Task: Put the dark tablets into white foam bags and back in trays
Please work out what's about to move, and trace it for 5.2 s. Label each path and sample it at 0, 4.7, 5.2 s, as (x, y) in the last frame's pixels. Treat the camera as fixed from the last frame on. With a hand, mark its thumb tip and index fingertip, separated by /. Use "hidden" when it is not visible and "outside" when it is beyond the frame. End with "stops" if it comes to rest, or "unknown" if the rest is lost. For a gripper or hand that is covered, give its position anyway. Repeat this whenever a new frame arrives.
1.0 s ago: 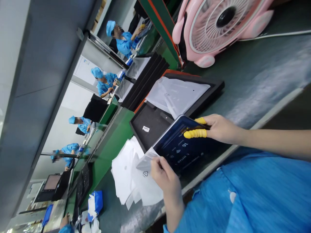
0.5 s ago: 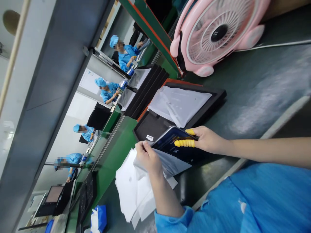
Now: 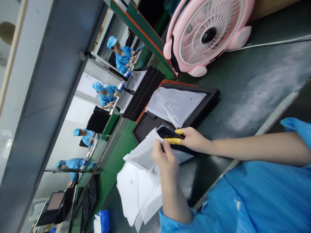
black foam tray: (170, 119) hidden (131, 91)

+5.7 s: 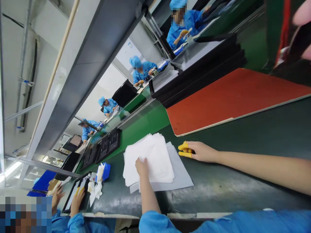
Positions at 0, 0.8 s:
right hand: (182, 153)/(180, 150) (162, 159)/(157, 153)

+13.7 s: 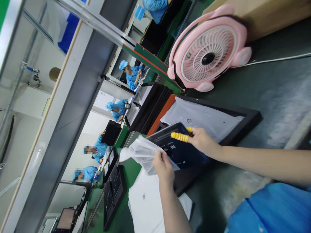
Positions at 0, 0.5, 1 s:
dark tablet: (176, 148) (168, 150) (160, 153)
white foam bag: (143, 154) (153, 164) (156, 157)
left hand: (158, 150)/(162, 158) (179, 145)/(181, 154) (149, 156)/(145, 153)

